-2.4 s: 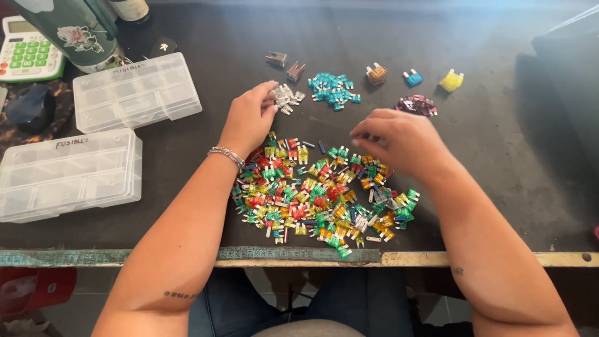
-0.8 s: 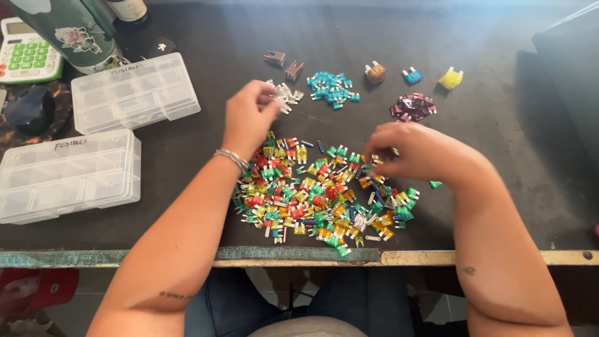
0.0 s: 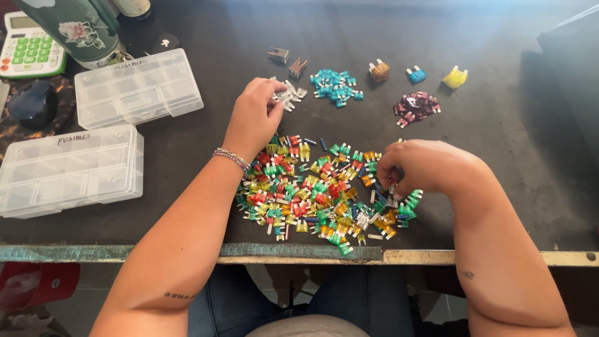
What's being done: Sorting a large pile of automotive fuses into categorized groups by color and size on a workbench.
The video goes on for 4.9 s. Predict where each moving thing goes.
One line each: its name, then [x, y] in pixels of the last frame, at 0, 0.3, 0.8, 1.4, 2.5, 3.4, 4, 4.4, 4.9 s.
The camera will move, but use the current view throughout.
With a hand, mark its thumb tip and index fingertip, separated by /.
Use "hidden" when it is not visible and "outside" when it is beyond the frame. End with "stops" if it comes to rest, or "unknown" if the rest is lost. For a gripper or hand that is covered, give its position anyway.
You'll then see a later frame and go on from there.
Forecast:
clear mini fuse: [392, 188] [391, 184] [390, 182] [353, 166] [280, 93] hidden hidden hidden hidden
clear mini fuse: hidden [393, 201] [393, 201] [393, 201] [393, 201] [388, 197] [386, 191] [375, 176] [340, 150]
left hand: [279, 102]/[284, 89] [279, 104]/[283, 91] [278, 104]/[284, 93] [350, 167]/[356, 144] [276, 109]/[280, 81] [279, 106]/[287, 84] [283, 108]/[290, 91] [288, 110]/[294, 95] [336, 156]/[336, 148]
right hand: [398, 199]/[392, 189] [403, 196]/[399, 179] [397, 193]/[390, 178] [354, 178]/[359, 167] [405, 203]/[397, 187] [395, 202]/[387, 194] [396, 198]/[389, 181] [380, 179]/[382, 177] [346, 152]/[347, 146]

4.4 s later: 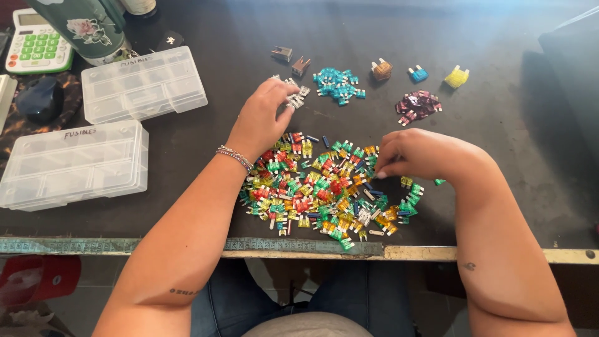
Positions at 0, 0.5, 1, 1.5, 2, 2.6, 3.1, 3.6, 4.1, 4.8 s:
clear mini fuse: [376, 174] [342, 147] [282, 96] hidden hidden hidden hidden hidden hidden hidden
clear mini fuse: [364, 215] [364, 215] [363, 218] [364, 218] [354, 189] [299, 102] hidden hidden hidden hidden
clear mini fuse: hidden hidden hidden hidden hidden hidden hidden hidden [352, 206] [345, 166]
left hand: [291, 108]/[297, 94] [338, 153]/[338, 146] [284, 98]/[282, 97] [284, 102]/[288, 81] [333, 136]/[338, 129] [301, 110]/[297, 110] [280, 100]/[284, 85] [281, 97]/[287, 81] [319, 133]/[324, 125] [347, 171]/[350, 163]
right hand: [381, 177]/[383, 175] [348, 149]/[349, 143] [365, 222]/[358, 212] [370, 227]/[361, 218] [357, 195]/[361, 186] [373, 204]/[364, 194] [344, 211]/[340, 201] [344, 216]/[348, 201] [354, 221]/[354, 199] [345, 176]/[349, 165]

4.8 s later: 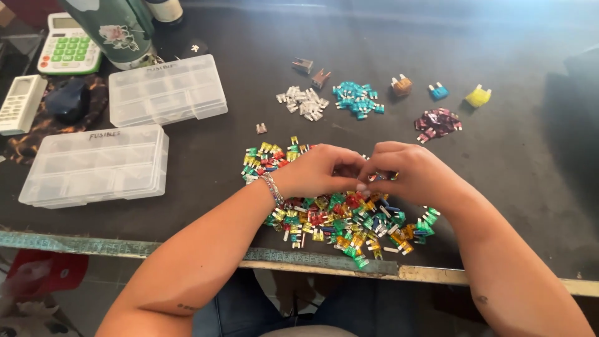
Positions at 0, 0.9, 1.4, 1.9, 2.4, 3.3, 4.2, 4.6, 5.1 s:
clear mini fuse: [361, 183] [307, 103] hidden hidden hidden hidden hidden hidden hidden
clear mini fuse: hidden hidden hidden hidden hidden [384, 221] [370, 193] [357, 167] [300, 107]
left hand: [365, 189]/[368, 181] [302, 114]/[306, 91] [307, 119]/[313, 96] [305, 117]/[312, 97] [319, 123]/[327, 111] [331, 138]/[337, 135] [356, 174]/[352, 171] [357, 174]/[357, 172] [300, 111]/[295, 112]
right hand: [362, 194]/[366, 182] [383, 235]/[379, 223] [386, 234]/[378, 216] [387, 230]/[385, 216] [383, 225]/[382, 216] [390, 230]/[381, 216] [374, 193]/[370, 191] [361, 167]/[360, 159] [377, 156]/[376, 146]

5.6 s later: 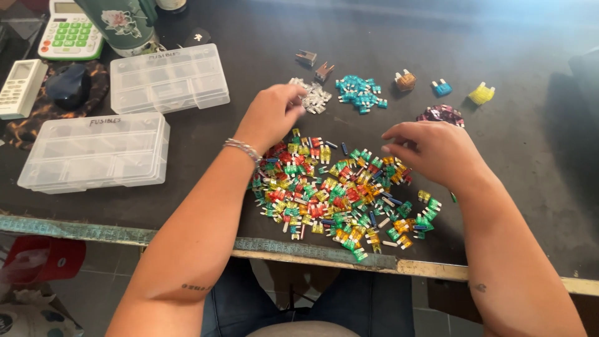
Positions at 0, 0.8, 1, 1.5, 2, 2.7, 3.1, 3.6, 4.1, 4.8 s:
clear mini fuse: hidden hidden hidden hidden hidden [263, 170] [269, 156] [307, 83] hidden hidden
left hand: [301, 111]/[305, 96] [285, 153]/[294, 145] [290, 178]/[296, 162] [274, 142]/[310, 151] [285, 152]/[286, 142] [261, 174]/[243, 157] [266, 164]/[258, 152] [304, 88]/[305, 80] [335, 154]/[335, 142] [318, 170]/[319, 160]
right hand: [390, 148]/[387, 138] [358, 186]/[347, 173] [358, 187]/[349, 172] [359, 187]/[349, 171] [360, 187]/[350, 172] [360, 187]/[350, 172] [359, 187]/[349, 172] [356, 188]/[351, 171] [358, 185]/[358, 163] [355, 190]/[353, 170]

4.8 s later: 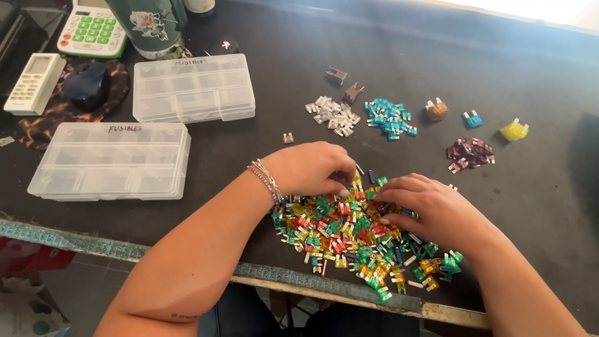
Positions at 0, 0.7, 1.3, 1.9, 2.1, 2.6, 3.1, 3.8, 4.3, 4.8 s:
clear mini fuse: hidden hidden hidden hidden hidden hidden hidden hidden [374, 228] [377, 201]
left hand: [345, 198]/[345, 187] [337, 214]/[342, 190] [324, 206]/[330, 194] [325, 184]/[333, 181] [325, 185]/[331, 181] [333, 195]/[339, 181] [349, 237]/[358, 199] [353, 231]/[368, 211] [356, 229]/[358, 215] [372, 215]/[364, 203]
right hand: [382, 223]/[380, 201] [371, 256]/[362, 218] [371, 231]/[366, 220] [367, 246]/[355, 238] [369, 242]/[357, 235] [376, 252]/[360, 212] [371, 228]/[362, 218] [389, 234]/[390, 226] [379, 236]/[381, 228] [385, 202]/[386, 197]

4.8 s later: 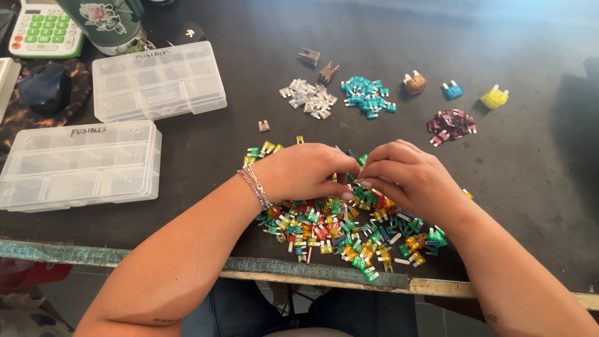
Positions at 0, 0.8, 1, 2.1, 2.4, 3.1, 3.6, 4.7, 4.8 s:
clear mini fuse: [357, 182] [302, 103] hidden hidden hidden hidden hidden hidden hidden
clear mini fuse: hidden hidden hidden [339, 204] [343, 197] [338, 151] [303, 99] hidden hidden
left hand: [353, 196]/[345, 185] [299, 108]/[300, 100] [307, 116]/[311, 94] [333, 175]/[332, 173] [343, 187]/[342, 182] [337, 149]/[339, 146] [302, 110]/[301, 84] [331, 191]/[330, 187] [326, 205]/[337, 189]
right hand: [365, 181]/[365, 177] [355, 192]/[357, 188] [352, 206]/[352, 201] [344, 209]/[342, 198] [348, 203]/[346, 197] [367, 173]/[363, 165] [363, 189]/[366, 186] [397, 189]/[397, 186] [397, 193]/[397, 189]

